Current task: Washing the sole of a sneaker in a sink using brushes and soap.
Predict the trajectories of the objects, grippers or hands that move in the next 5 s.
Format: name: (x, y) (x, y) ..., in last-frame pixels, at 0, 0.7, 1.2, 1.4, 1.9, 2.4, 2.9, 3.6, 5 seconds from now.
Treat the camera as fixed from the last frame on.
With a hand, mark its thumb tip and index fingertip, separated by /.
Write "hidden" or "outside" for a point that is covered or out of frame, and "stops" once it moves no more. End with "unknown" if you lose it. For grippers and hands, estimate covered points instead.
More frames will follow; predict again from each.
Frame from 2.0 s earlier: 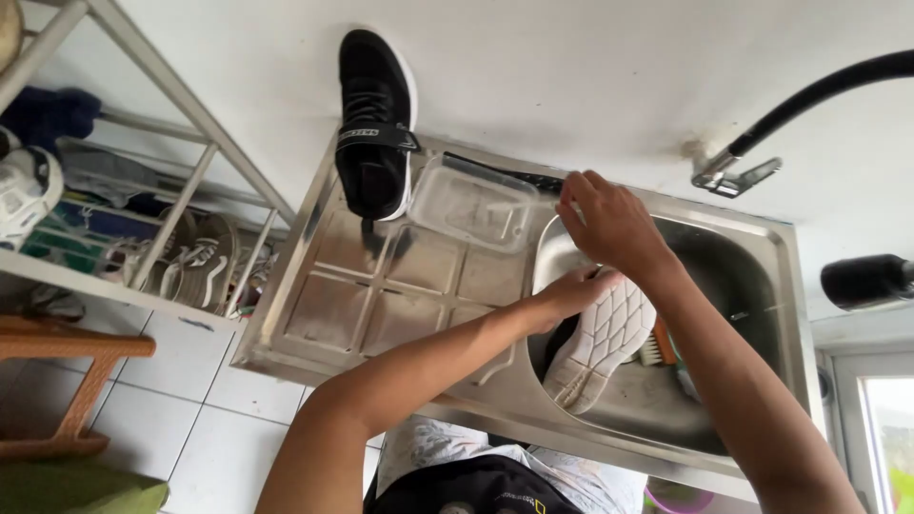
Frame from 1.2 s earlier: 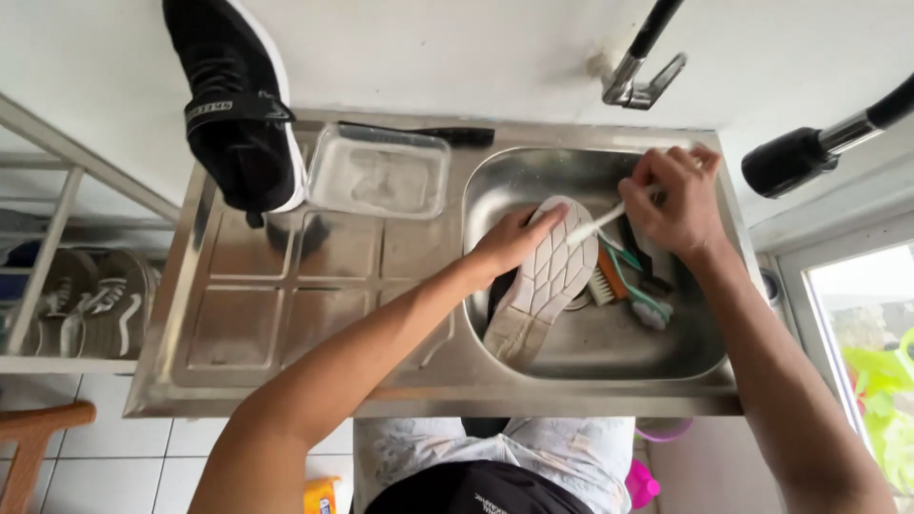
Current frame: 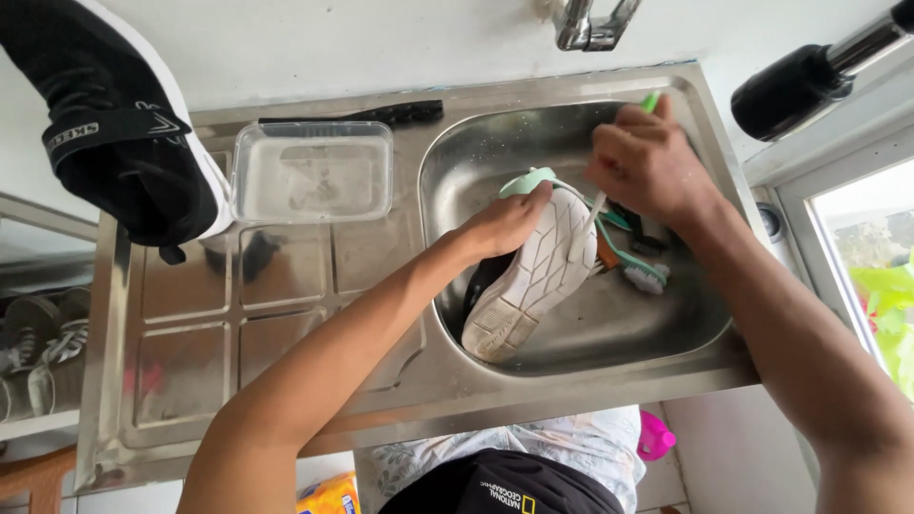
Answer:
green and white toothbrush: (614, 168) (593, 210) (604, 206) (616, 190) (619, 183) (606, 196) (591, 217) (614, 189) (614, 193)
left hand: (552, 192)/(543, 216) (586, 189)/(563, 231) (571, 182)/(552, 225) (568, 180)/(550, 224) (561, 188)/(542, 227) (568, 189)/(552, 224) (584, 193)/(558, 231) (557, 185)/(543, 221) (561, 183)/(549, 218)
right hand: (593, 153)/(615, 166) (561, 191)/(588, 208) (565, 195)/(575, 211) (590, 149)/(618, 181) (603, 139)/(618, 176) (579, 161)/(585, 177) (563, 196)/(569, 209) (597, 148)/(613, 182) (589, 153)/(602, 182)

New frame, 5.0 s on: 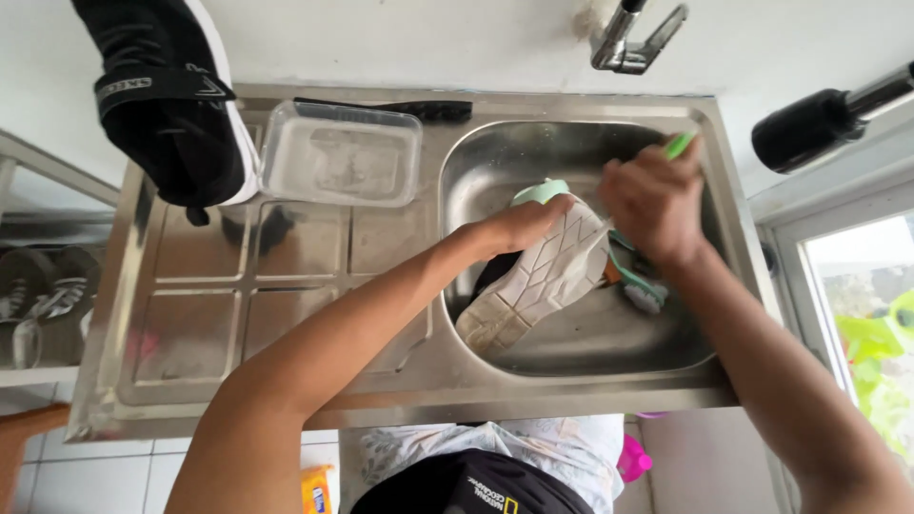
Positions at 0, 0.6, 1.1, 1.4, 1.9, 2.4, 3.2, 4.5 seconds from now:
green and white toothbrush: (628, 210) (604, 230) (630, 212) (610, 232) (634, 211) (639, 195) (624, 212) (596, 236)
right hand: (610, 170)/(618, 199) (585, 213)/(583, 221) (613, 177)/(614, 201) (589, 219)/(587, 223) (609, 183)/(611, 196) (630, 156)/(639, 198) (611, 170)/(609, 187) (566, 212)/(576, 227)

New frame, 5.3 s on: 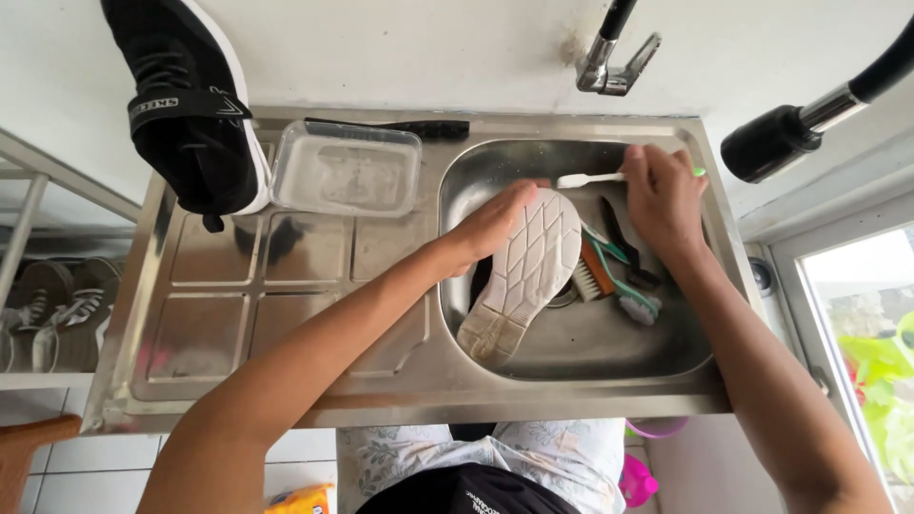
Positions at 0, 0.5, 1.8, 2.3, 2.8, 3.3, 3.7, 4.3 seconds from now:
green and white toothbrush: (626, 176) (616, 203) (570, 257) (581, 257) (581, 256) (590, 249) (603, 225) (608, 220)
left hand: (525, 193)/(549, 192) (531, 196)/(533, 203) (545, 203)/(546, 200) stops
right hand: (629, 148)/(627, 175) (605, 187)/(624, 206) (552, 240)/(577, 254) (572, 232)/(592, 254) (564, 237)/(590, 250) (568, 247)/(594, 244) (590, 198)/(614, 221) (594, 193)/(621, 219)

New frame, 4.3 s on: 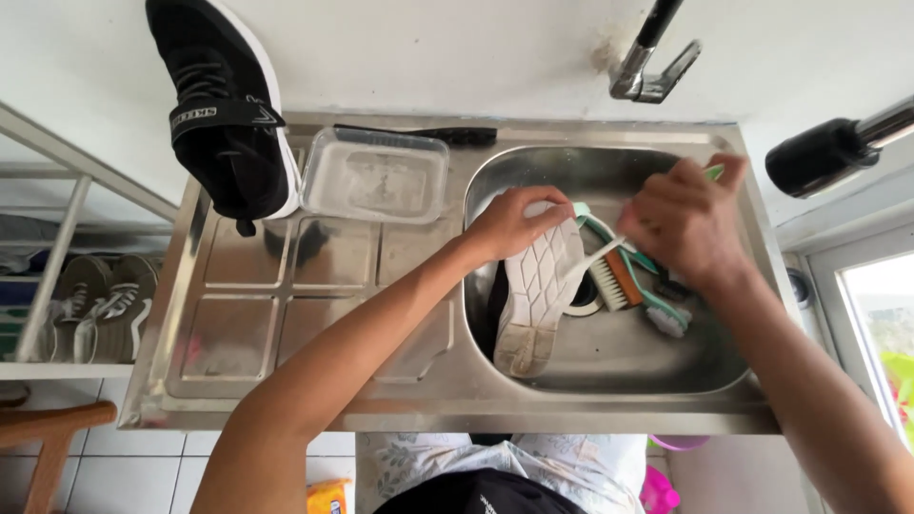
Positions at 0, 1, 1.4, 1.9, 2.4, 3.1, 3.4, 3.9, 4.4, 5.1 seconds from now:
green and white toothbrush: (636, 228) (637, 235) (634, 238) (641, 229) (637, 226) (619, 249) (621, 248) (596, 266) stops
left hand: (573, 213)/(577, 206) (573, 211)/(577, 208) (573, 210)/(575, 208) (575, 211)/(578, 208) (572, 208)/(576, 205) (573, 209)/(577, 208) (572, 213)/(576, 212) (558, 199)/(580, 212) (567, 197)/(578, 199) (554, 195)/(577, 207)
right hand: (622, 201)/(649, 227) (624, 208)/(642, 226) (620, 212)/(649, 234) (627, 207)/(657, 224) (621, 202)/(645, 222) (607, 225)/(628, 251) (597, 239)/(625, 245) (579, 243)/(603, 261) (575, 234)/(600, 255) (571, 248)/(596, 257)

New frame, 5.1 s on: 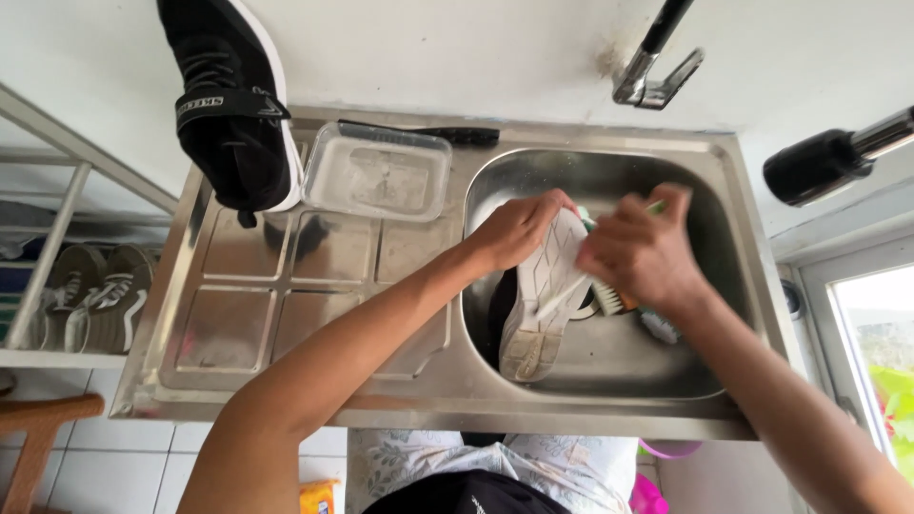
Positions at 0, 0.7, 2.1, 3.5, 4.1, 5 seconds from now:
black sneaker with white sole: (541, 293) (563, 295) (617, 245) (629, 255) (657, 245) (596, 202)
green and white toothbrush: (598, 261) (666, 150) (689, 281) (683, 302) (690, 306) (686, 314)
chrome faucet lever: (681, 74) (681, 73) (672, 111) stops
left hand: (559, 195)/(581, 208) (576, 220)/(610, 219) (632, 164)/(614, 169) (633, 204)/(619, 184) (711, 214)/(668, 181) (569, 194)/(530, 168)
right hand: (574, 248)/(598, 258) (680, 121)/(703, 66) (684, 248)/(677, 213) (675, 218)/(649, 252) (709, 218)/(679, 237) (685, 222)/(659, 254)

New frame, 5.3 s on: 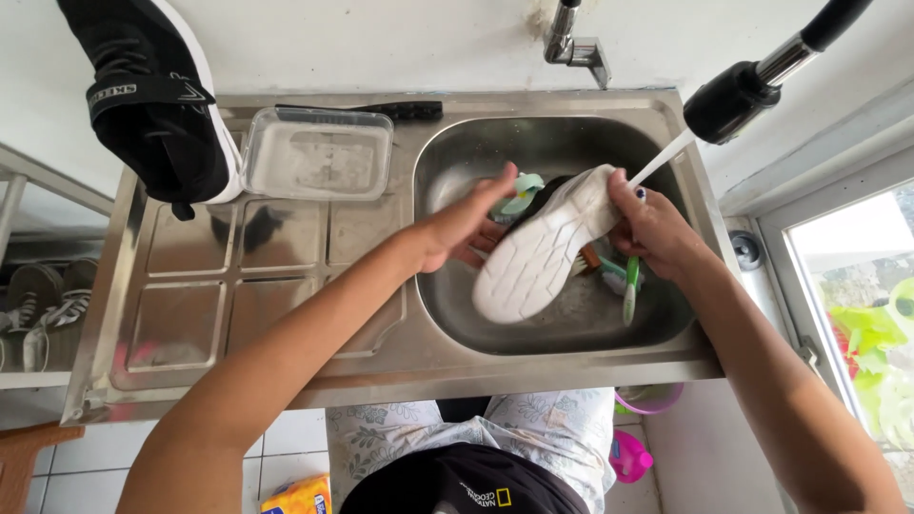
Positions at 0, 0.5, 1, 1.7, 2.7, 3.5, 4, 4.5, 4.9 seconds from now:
black sneaker with white sole: (547, 243) (488, 256) (475, 249) (492, 258) (490, 256) (492, 253) (493, 258) (481, 255) (494, 250)
green and white toothbrush: (633, 260) (589, 256) (631, 269) (614, 78) (580, 176) (572, 169) (487, 123) (447, 118) (557, 191)
chrome faucet lever: (598, 66) (598, 66) (598, 66) (600, 28) stops
left hand: (507, 167)/(512, 194) (532, 208)/(492, 213) (500, 174)/(507, 168) (486, 174)/(505, 182) (482, 169)/(508, 181) (489, 172)/(504, 183) (480, 167)/(508, 170) (474, 159)/(499, 185) (489, 157)/(523, 174)
right hand: (620, 171)/(609, 209) (576, 237)/(549, 203) (584, 207)/(608, 245) (639, 37)/(596, 35) (574, 176)/(585, 187) (580, 173)/(587, 179) (501, 124)/(494, 117) (465, 105)/(472, 117) (567, 147)/(588, 159)

